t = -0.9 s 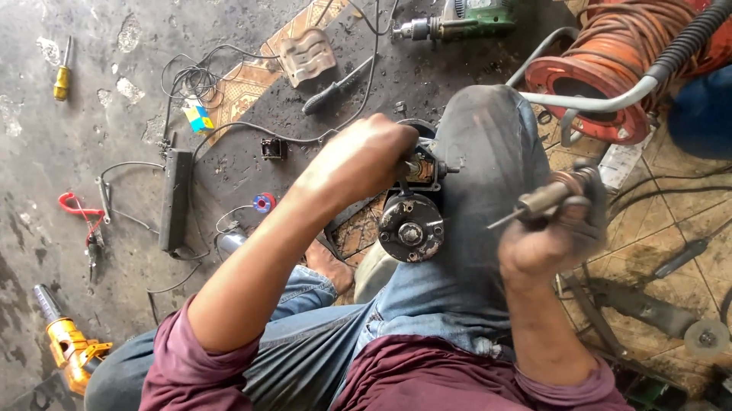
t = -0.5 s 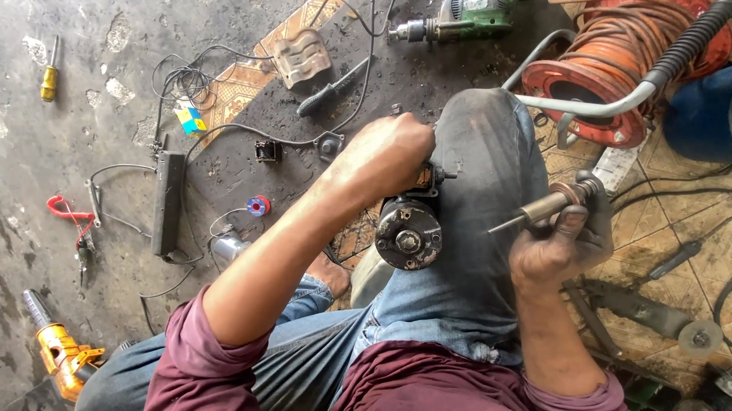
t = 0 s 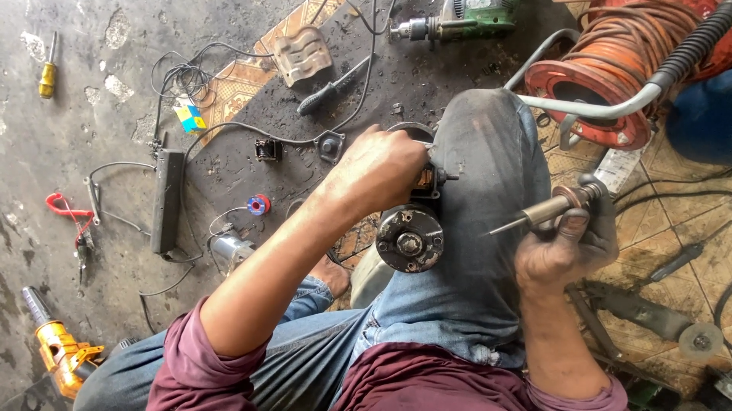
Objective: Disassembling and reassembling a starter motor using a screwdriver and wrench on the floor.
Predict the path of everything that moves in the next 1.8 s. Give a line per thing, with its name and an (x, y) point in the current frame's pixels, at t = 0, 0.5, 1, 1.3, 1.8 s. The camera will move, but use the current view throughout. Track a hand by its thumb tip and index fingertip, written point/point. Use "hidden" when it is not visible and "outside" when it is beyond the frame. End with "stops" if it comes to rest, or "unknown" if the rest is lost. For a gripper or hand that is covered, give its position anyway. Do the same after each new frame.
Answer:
metal solenoid plunger with spring: (549, 208) (541, 206) (433, 160) (426, 159) (416, 177)
left hand: (402, 179)/(407, 179) (403, 157)/(408, 167) (373, 195)/(379, 178) (375, 195)/(379, 180) (373, 198)/(376, 184)
right hand: (578, 211)/(582, 182) (566, 207)/(580, 176) (423, 167)/(443, 128) (421, 165)/(433, 130) (427, 186)/(419, 160)

